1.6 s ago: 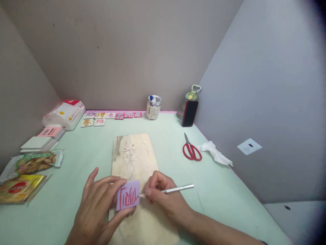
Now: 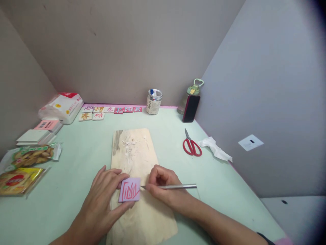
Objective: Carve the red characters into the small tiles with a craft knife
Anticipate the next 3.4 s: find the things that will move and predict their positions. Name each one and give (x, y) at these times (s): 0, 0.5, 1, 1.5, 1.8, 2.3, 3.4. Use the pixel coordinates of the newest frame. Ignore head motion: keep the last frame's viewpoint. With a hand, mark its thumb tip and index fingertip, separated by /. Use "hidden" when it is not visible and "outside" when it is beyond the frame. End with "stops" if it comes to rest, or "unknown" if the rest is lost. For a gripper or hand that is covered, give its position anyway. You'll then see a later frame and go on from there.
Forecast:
silver craft knife: (169, 186) (165, 190) (165, 191) (166, 194) (167, 199) (171, 184) (168, 185)
left hand: (131, 198)/(129, 179) (132, 198)/(129, 179) (132, 198)/(129, 179) (132, 198)/(129, 179) (131, 199)/(129, 178) (105, 189)/(109, 191) unknown
right hand: (147, 187)/(156, 187) (144, 187)/(152, 189) (143, 189)/(151, 191) (143, 190)/(151, 193) (143, 200)/(151, 201) (148, 181)/(156, 184) (145, 185)/(154, 185)

